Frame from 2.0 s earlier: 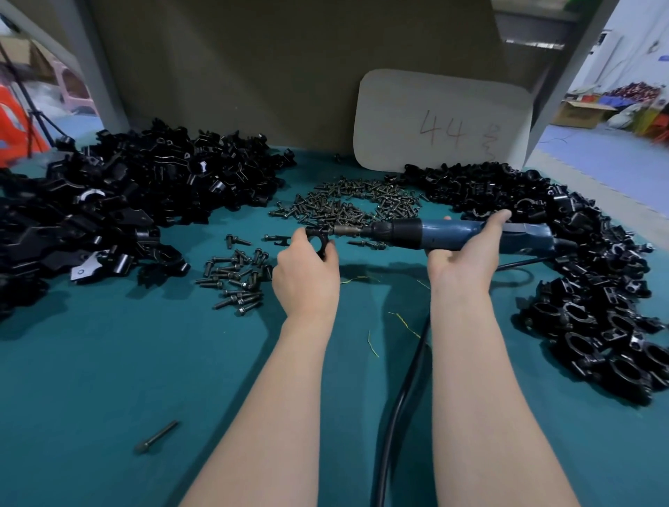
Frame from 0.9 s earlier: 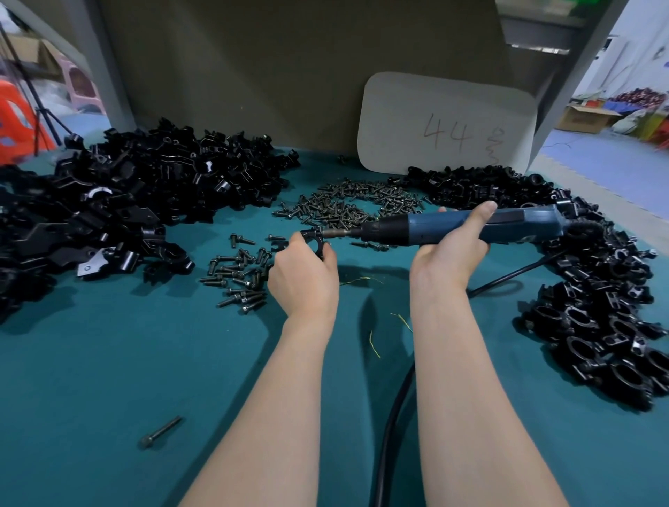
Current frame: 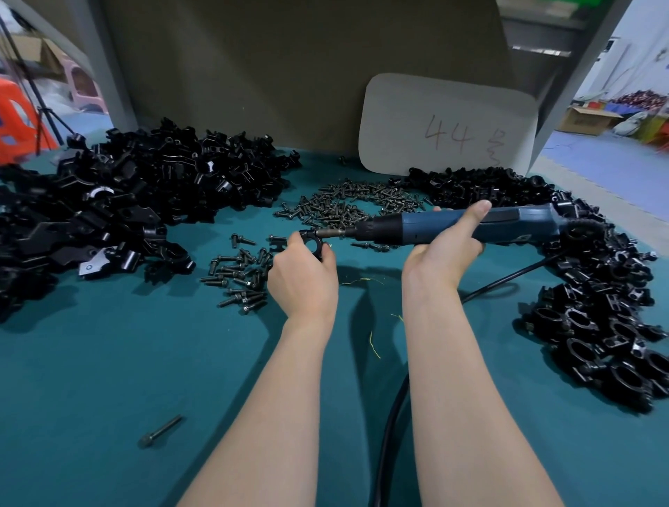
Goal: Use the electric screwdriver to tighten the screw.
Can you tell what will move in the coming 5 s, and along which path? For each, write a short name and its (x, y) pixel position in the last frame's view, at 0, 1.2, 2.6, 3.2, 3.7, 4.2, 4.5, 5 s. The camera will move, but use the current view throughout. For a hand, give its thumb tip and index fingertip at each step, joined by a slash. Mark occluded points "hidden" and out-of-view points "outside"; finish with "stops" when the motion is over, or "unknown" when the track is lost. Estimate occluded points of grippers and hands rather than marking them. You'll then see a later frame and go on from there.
blue corded electric screwdriver: (453, 227) (464, 207) (455, 204) (460, 182) (472, 187) (461, 169) (463, 169) (496, 181)
black ring clamp: (313, 240) (319, 250) (291, 235) (299, 239) (307, 242) (304, 244) (305, 243) (327, 249)
left hand: (318, 240)/(304, 248) (330, 247)/(316, 257) (300, 221)/(307, 232) (310, 229)/(314, 241) (316, 230)/(321, 250) (312, 229)/(318, 249) (313, 232)/(319, 250) (335, 240)/(335, 263)
right hand: (481, 205)/(461, 220) (488, 180)/(477, 181) (471, 178)/(469, 182) (461, 159)/(465, 152) (482, 160)/(485, 152) (452, 145)/(466, 133) (452, 146)/(465, 134) (575, 148)/(500, 137)

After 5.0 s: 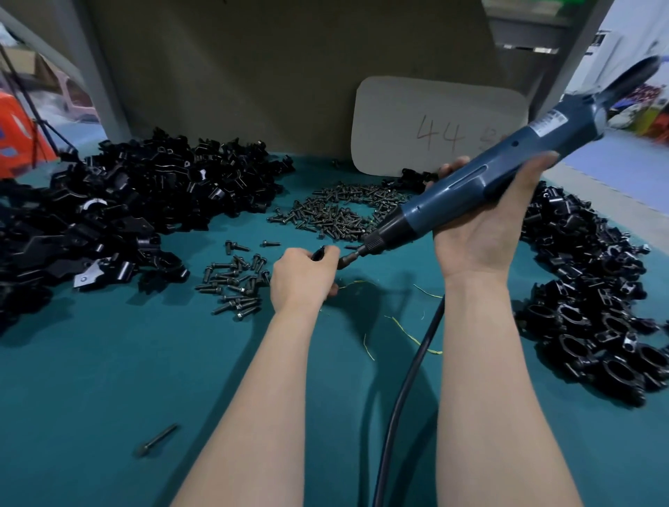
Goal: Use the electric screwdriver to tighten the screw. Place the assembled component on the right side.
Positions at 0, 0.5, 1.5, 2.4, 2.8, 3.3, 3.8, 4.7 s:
blue corded electric screwdriver: (473, 185) (473, 189) (477, 199) (469, 202) (467, 222) (424, 268) (387, 258) (387, 258)
black ring clamp: (319, 254) (319, 255) (318, 255) (311, 247) (315, 251) (292, 232) (322, 233) (310, 224)
left hand: (327, 245)/(328, 267) (328, 246)/(329, 268) (330, 248)/(329, 268) (321, 232)/(319, 241) (322, 240)/(314, 257) (289, 218)/(296, 218) (312, 219)/(295, 212) (296, 214)/(310, 224)
right hand: (550, 150)/(482, 140) (536, 163)/(492, 148) (543, 169)/(498, 147) (511, 167)/(489, 165) (481, 191)/(493, 205) (426, 217)/(464, 241) (369, 206)/(374, 211) (326, 218)/(323, 212)

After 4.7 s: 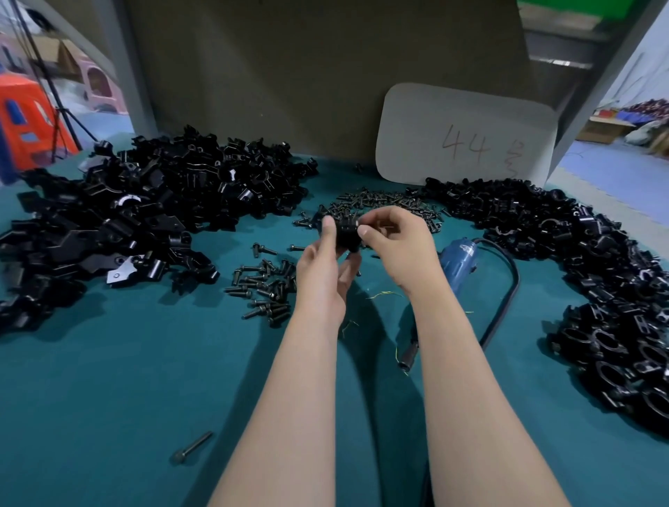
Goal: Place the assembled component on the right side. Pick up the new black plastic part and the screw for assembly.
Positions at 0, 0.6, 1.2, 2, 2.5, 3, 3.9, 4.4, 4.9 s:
blue corded electric screwdriver: (447, 278) (447, 278) (447, 278) (447, 278) (447, 278) (447, 278) (453, 281) (491, 259) (487, 247)
black ring clamp: (344, 232) (320, 239) (347, 236) (347, 239) (345, 241) (331, 238) (339, 244) (322, 245) (323, 247)
small metal screw: (354, 264) (352, 261) (368, 255) (371, 234) (358, 232) (356, 236) (354, 244) (347, 256) (349, 257)
left hand: (330, 220)/(342, 231) (317, 226)/(317, 229) (343, 222)/(342, 214) (343, 223)/(354, 230) (349, 227)/(359, 231) (346, 228)/(343, 224) (340, 233)/(345, 238) (335, 233)/(339, 241) (335, 232)/(338, 250)
right hand: (360, 226)/(359, 221) (355, 259)/(352, 246) (362, 241)/(360, 241) (378, 221)/(379, 230) (359, 231)/(365, 237) (357, 228)/(359, 259) (434, 261)/(464, 268) (519, 218)/(502, 232) (521, 214)/(494, 232)

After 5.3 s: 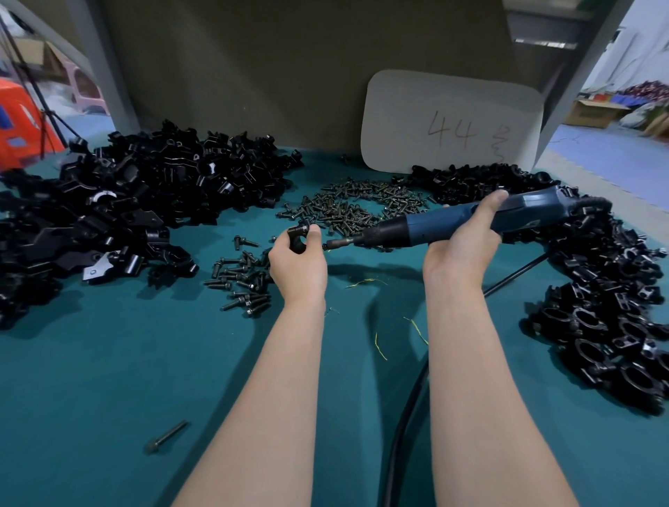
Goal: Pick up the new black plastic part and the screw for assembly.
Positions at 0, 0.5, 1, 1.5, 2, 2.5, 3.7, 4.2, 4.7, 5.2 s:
blue corded electric screwdriver: (455, 222) (449, 206) (449, 206) (446, 212) (447, 214) (449, 199) (464, 208) (456, 209) (463, 213) (440, 264)
left hand: (311, 222)/(315, 237) (303, 223)/(308, 237) (299, 224)/(305, 240) (298, 224)/(301, 235) (299, 224)/(305, 237) (301, 226)/(305, 239) (311, 232)/(316, 247) (308, 227)/(310, 244) (310, 226)/(312, 243) (306, 219)/(311, 229)
right hand: (494, 192)/(475, 212) (476, 179)/(471, 195) (471, 178)/(470, 192) (491, 185)/(491, 193) (478, 184)/(481, 196) (471, 173)/(467, 172) (526, 180)/(491, 169) (487, 174)/(477, 178) (497, 180)/(484, 183) (430, 235)/(500, 224)

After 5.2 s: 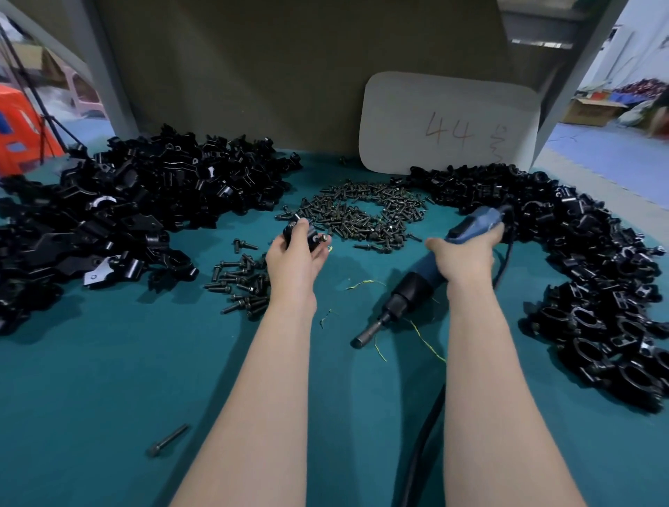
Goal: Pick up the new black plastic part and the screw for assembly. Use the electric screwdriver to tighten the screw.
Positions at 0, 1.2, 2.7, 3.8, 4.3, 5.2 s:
blue corded electric screwdriver: (439, 264) (426, 261) (426, 261) (432, 247) (437, 240) (461, 229)
black ring clamp: (303, 234) (241, 235) (317, 234) (306, 237) (301, 236) (306, 239)
left hand: (305, 222)/(310, 232) (247, 223)/(243, 227) (334, 227)/(334, 225) (312, 226)/(316, 233) (308, 227)/(311, 231) (317, 224)/(313, 232)
right hand: (429, 236)/(498, 224) (303, 223)/(294, 221) (346, 238)/(338, 239) (422, 236)/(428, 240) (475, 196)/(439, 212) (485, 195)/(481, 216)

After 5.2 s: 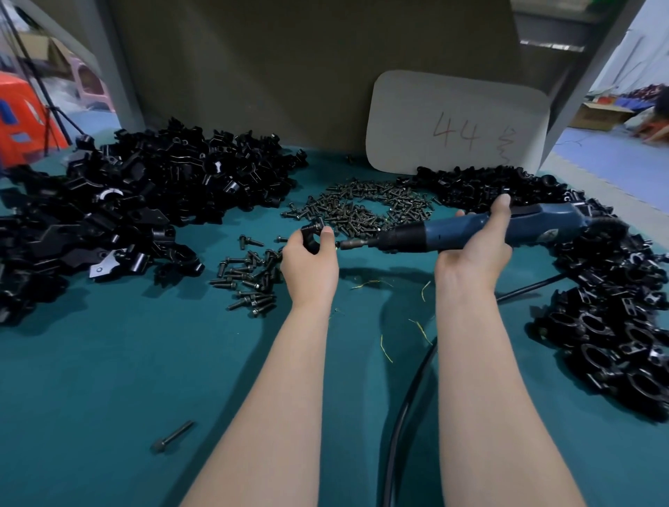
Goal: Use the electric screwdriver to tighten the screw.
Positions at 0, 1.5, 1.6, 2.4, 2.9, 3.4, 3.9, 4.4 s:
blue corded electric screwdriver: (470, 231) (480, 212) (479, 213) (478, 229) (476, 219) (476, 220) (476, 224) (430, 275)
black ring clamp: (313, 237) (325, 249) (324, 248) (325, 248) (323, 248) (321, 246) (321, 246) (327, 232)
left hand: (324, 222)/(319, 231) (335, 241)/(329, 262) (335, 240)/(327, 263) (335, 241)/(328, 262) (332, 240)/(325, 261) (331, 239)/(324, 259) (330, 239)/(325, 258) (327, 220)/(333, 224)
right hand: (496, 197)/(490, 218) (525, 174)/(503, 176) (524, 175)/(505, 177) (530, 193)/(510, 195) (520, 184)/(501, 185) (505, 184)/(503, 191) (508, 188)/(502, 196) (420, 245)/(477, 232)

